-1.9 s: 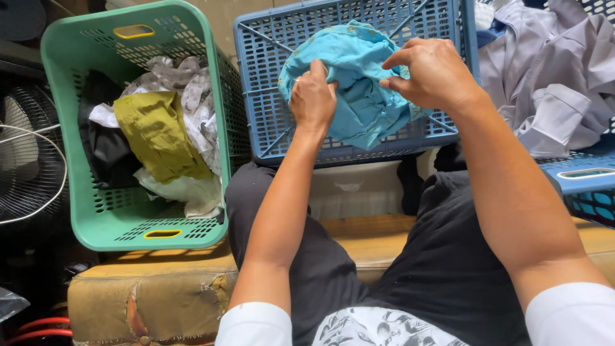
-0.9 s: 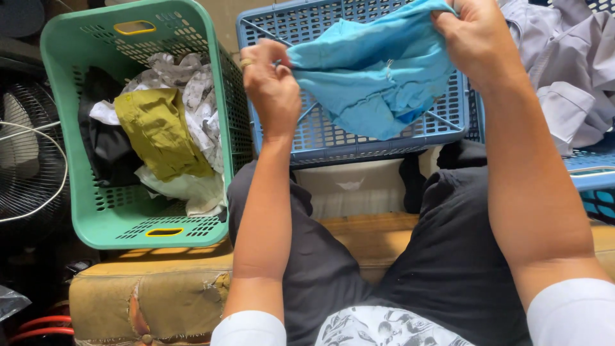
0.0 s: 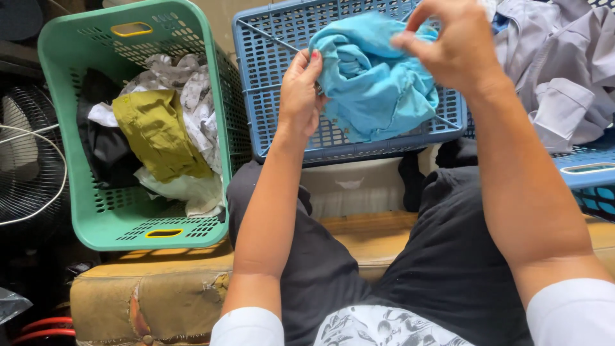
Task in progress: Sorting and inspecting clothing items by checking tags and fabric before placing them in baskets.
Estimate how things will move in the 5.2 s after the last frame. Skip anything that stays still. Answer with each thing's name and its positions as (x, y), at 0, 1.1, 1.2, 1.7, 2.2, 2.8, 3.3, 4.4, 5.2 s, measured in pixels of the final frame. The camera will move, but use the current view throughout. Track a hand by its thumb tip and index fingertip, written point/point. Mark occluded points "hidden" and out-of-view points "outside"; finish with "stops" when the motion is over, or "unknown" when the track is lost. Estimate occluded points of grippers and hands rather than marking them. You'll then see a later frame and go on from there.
turquoise garment: (375, 79) (379, 76) (379, 76) (367, 85) (369, 84) (381, 75) (358, 88) (369, 75) (378, 78)
left hand: (319, 51)/(325, 53) (351, 72)/(339, 50) (342, 69)/(336, 54) (317, 53)/(323, 54) (310, 54)/(305, 53) (354, 72)/(354, 72) (339, 54)/(335, 69) (305, 44)/(312, 47) (334, 77)/(332, 72)
right hand: (385, 52)/(401, 45) (405, 29)/(408, 30) (407, 33)/(411, 32) (373, 52)/(386, 13) (393, 49)/(382, 34) (399, 30)/(387, 12) (357, 71)/(370, 57) (408, 17)/(418, 14) (416, 5)/(420, 18)

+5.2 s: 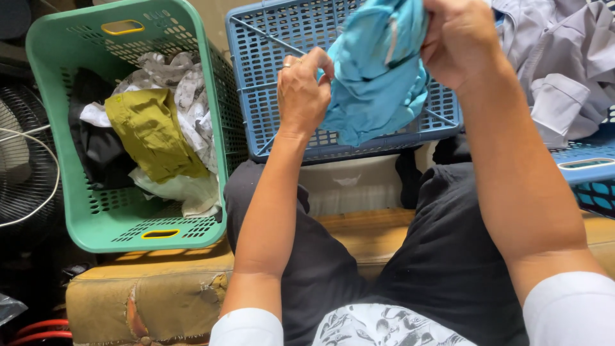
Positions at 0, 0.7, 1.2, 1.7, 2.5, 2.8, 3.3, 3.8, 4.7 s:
turquoise garment: (377, 75) (372, 82) (368, 74) (343, 79) (358, 100) (332, 85) (363, 84) (354, 88) (370, 73)
left hand: (332, 74)/(329, 69) (350, 56)/(342, 48) (297, 36)/(303, 43) (247, 43)/(227, 21) (331, 88)/(333, 89) (263, 49)/(265, 48) (367, 71)/(357, 72) (312, 49)/(315, 49) (357, 77)/(345, 77)
right hand: outside/(419, 13) (372, 37)/(363, 21) (404, 29)/(407, 17) (370, 83)/(379, 45) (385, 111)/(385, 89) (382, 57)/(400, 70) (375, 35)/(370, 40) (384, 74)/(390, 68) (406, 19)/(409, 23)

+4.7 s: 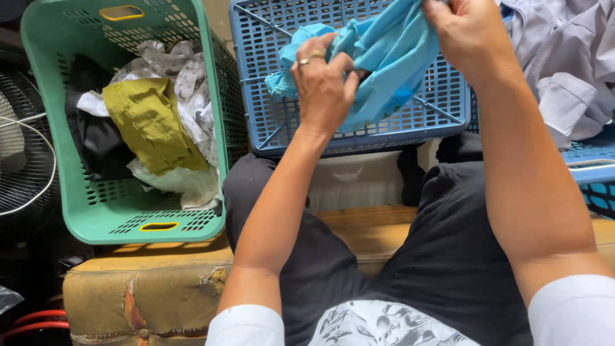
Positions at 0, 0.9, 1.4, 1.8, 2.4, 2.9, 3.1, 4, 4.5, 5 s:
turquoise garment: (375, 67) (360, 63) (338, 68) (355, 75) (353, 73) (355, 75) (360, 60) (357, 70) (355, 72) (350, 73)
left hand: (361, 71)/(348, 71) (307, 35)/(316, 48) (277, 32)/(288, 43) (334, 71)/(340, 69) (338, 83)/(336, 94) (342, 67)/(340, 63) (321, 58)/(319, 53) (335, 62)/(338, 58) (339, 49)/(343, 54) (304, 32)/(312, 29)
right hand: (413, 12)/(416, 16) (427, 35)/(420, 20) (380, 67)/(387, 57) (389, 89)/(393, 81) (376, 93)/(376, 72) (391, 59)/(386, 51) (435, 28)/(440, 18) (378, 54)/(378, 37) (418, 32)/(401, 25) (371, 50)/(378, 45)

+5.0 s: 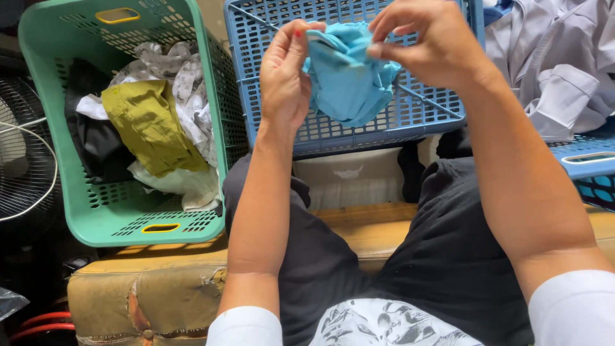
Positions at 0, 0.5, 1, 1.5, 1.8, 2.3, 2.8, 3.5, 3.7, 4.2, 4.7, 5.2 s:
turquoise garment: (348, 73) (356, 69) (349, 69) (351, 70) (353, 61) (358, 70) (346, 72) (388, 45) (429, 38) (535, 21) stops
olive green buttoned shirt: (150, 125) (150, 125) (150, 125) (150, 125) (150, 125) (150, 125) (150, 125) (150, 125) (150, 125) (150, 125) (149, 127) (116, 122)
left hand: (300, 32)/(309, 29) (354, 57)/(351, 65) (289, 29)/(299, 32) (317, 38)/(330, 40) (311, 38)/(308, 31) (354, 51)/(346, 39) (316, 52)/(285, 7) (321, 51)/(312, 19) (277, 40)/(272, 17) (203, 94)/(197, 88) (190, 147)/(178, 151) (125, 83)/(121, 90)
right hand: (369, 49)/(376, 44) (394, 5)/(396, 2) (400, 42)/(397, 40) (374, 56)/(374, 44) (396, 23)/(395, 19) (378, 31)/(383, 23) (380, 30)/(379, 25) (404, 54)/(405, 14) unknown

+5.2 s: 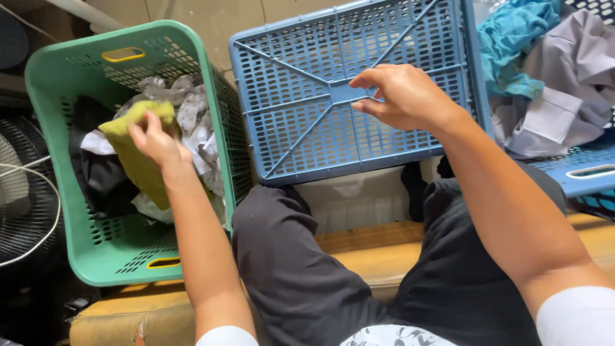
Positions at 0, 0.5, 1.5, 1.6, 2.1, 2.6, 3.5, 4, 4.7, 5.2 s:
olive green buttoned shirt: (144, 149) (414, 61) (376, 116) (364, 116) (333, 120) (366, 123) (329, 106) (344, 101) (336, 107) (337, 109)
left hand: (152, 114)/(149, 120) (379, 153)/(373, 142) (318, 116)/(310, 128) (313, 109)/(303, 123) (244, 74)/(253, 83) (346, 91)/(343, 86) (353, 105)/(357, 83) (354, 86)/(375, 50) (360, 84)/(355, 78) (359, 82)/(358, 81)
right hand: (356, 107)/(353, 87) (437, 59)/(423, 26) (411, 81)/(413, 58) (400, 97)/(395, 60) (379, 106)/(381, 97) (381, 75)/(387, 80) (371, 102)/(367, 78) (403, 55)/(399, 49) (357, 86)/(371, 85) (362, 86)/(371, 85)

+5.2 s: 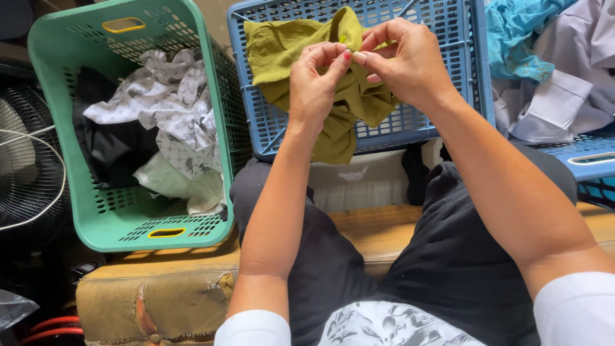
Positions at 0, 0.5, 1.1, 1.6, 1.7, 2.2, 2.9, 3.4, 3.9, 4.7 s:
olive green buttoned shirt: (322, 82) (321, 81) (317, 76) (334, 79) (332, 78) (324, 81) (321, 82) (323, 80) (321, 81) (346, 89)
left hand: (350, 53)/(349, 52) (344, 54)/(344, 56) (354, 67)/(348, 45) (350, 74)/(353, 57) (351, 74)/(352, 63) (358, 67)/(367, 56) (353, 62)/(355, 53) (350, 63)/(358, 57) (362, 68)/(368, 62) (339, 68)/(339, 64)
right hand: (354, 57)/(363, 56) (359, 49)/(362, 53) (350, 48)/(349, 56) (383, 29)/(394, 36) (383, 31)/(394, 37) (374, 61)/(376, 56) (369, 59)/(370, 58) (377, 52)/(372, 47) (375, 46)/(375, 39) (419, 58)/(396, 43)

